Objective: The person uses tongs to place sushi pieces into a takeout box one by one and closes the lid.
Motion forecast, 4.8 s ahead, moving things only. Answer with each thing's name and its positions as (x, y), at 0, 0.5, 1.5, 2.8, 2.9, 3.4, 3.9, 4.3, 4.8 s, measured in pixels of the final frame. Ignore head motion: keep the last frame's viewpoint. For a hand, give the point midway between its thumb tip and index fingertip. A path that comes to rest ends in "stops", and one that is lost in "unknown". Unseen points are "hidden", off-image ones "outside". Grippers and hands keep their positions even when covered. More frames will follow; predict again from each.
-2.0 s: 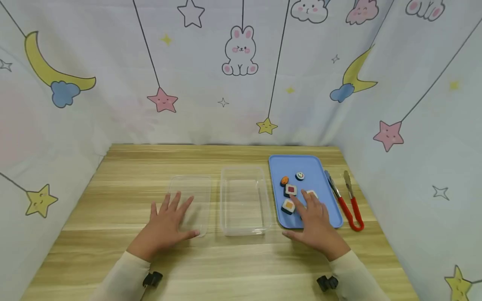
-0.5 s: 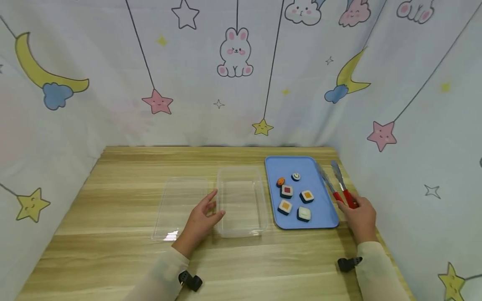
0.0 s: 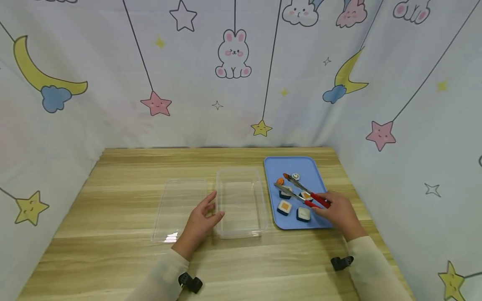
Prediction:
red-handled metal tongs: (304, 195) (304, 192) (303, 187) (248, 188) (248, 188) (263, 182) (312, 185) (316, 190) (316, 190)
small orange-topped sushi: (279, 181) (280, 181) (278, 173) (224, 185) (224, 186) stops
right hand: (308, 201) (307, 198) (307, 194) (253, 191) (253, 192) (268, 187) (313, 191) (317, 196) (317, 196)

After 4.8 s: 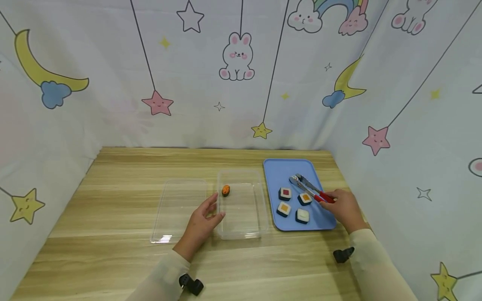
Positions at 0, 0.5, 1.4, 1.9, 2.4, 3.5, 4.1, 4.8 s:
red-handled metal tongs: (316, 192) (307, 183) (254, 201) (252, 201) (278, 191) (329, 215) (326, 197) (273, 191)
round smiley-face sushi: (294, 179) (284, 167) (227, 199) stops
square sushi with yellow-orange center: (305, 198) (305, 198) (305, 198) (305, 198) hidden (305, 198) (301, 178) (245, 182)
right hand: (316, 198) (309, 190) (259, 205) (257, 205) (281, 198) (331, 221) (328, 204) (277, 196)

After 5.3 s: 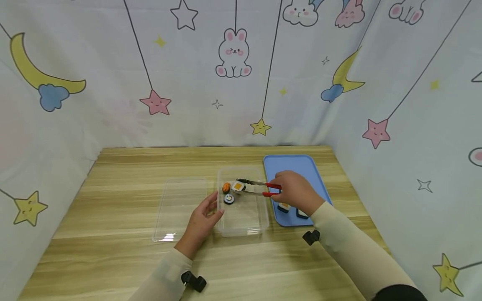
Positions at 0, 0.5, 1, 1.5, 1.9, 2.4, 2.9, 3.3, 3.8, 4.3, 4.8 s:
red-handled metal tongs: (264, 189) (263, 187) (297, 182) (310, 199) (310, 199) (303, 184) (265, 198) (255, 205) (256, 207) (258, 203) (308, 192)
square sushi with red center: (285, 189) (285, 189) (285, 189) (285, 189) (286, 188) (276, 171) (235, 193) (229, 205) (231, 210) stops
right hand: (266, 194) (266, 192) (299, 188) (312, 203) (312, 204) (306, 190) (269, 201) (260, 208) (261, 209) (263, 206) (310, 198)

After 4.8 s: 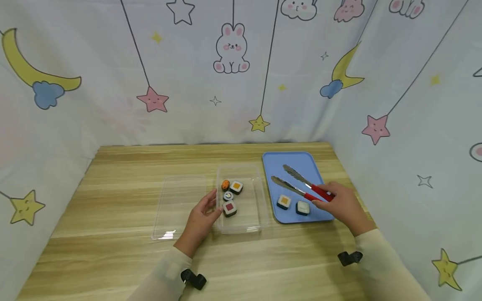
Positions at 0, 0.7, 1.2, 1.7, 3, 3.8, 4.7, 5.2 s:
red-handled metal tongs: (307, 189) (336, 220) (335, 216) (315, 194) (266, 190) (301, 185) (316, 210) (318, 199)
square sushi with pale center: (303, 207) (303, 207) (304, 201) (281, 180) (240, 197) stops
square sushi with orange center: (284, 201) (284, 201) (284, 201) (284, 201) (284, 201) (284, 201) (284, 201) (285, 188)
right hand: (309, 195) (339, 223) (337, 218) (318, 198) (270, 191) (305, 190) (319, 213) (321, 203)

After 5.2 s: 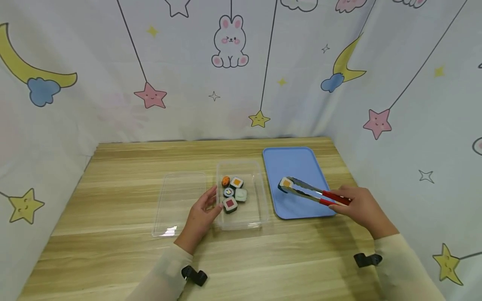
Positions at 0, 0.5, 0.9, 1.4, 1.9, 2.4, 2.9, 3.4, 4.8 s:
red-handled metal tongs: (319, 196) (291, 195) (274, 197) (271, 196) (313, 167) (340, 179) (340, 185) stops
square sushi with orange center: (285, 184) (256, 191) (244, 205) stops
left hand: (217, 194) (217, 194) (217, 194) (216, 194) (216, 194) (217, 194) (217, 194) (210, 190) (163, 184)
right hand: (322, 200) (296, 198) (279, 198) (276, 196) (314, 174) (338, 185) (336, 190) (315, 170) (187, 196)

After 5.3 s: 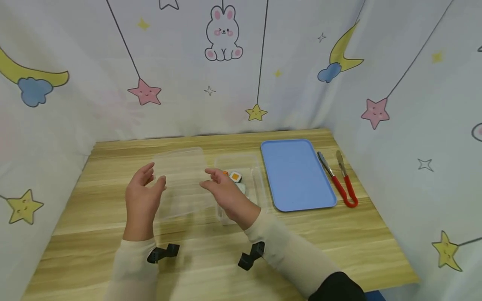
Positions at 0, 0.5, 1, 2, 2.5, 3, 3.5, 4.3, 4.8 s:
clear plastic lid: (181, 183) (206, 172) (220, 168) (226, 156) (229, 148) (231, 146) (234, 148) (238, 156) (238, 168)
left hand: (157, 168) (180, 162) (194, 158) (202, 157) (201, 154) (204, 155) (207, 156) (204, 160) (207, 170)
right hand: (199, 174) (229, 164) (240, 164) (247, 155) (250, 152) (252, 152) (258, 149) (263, 151) (262, 166)

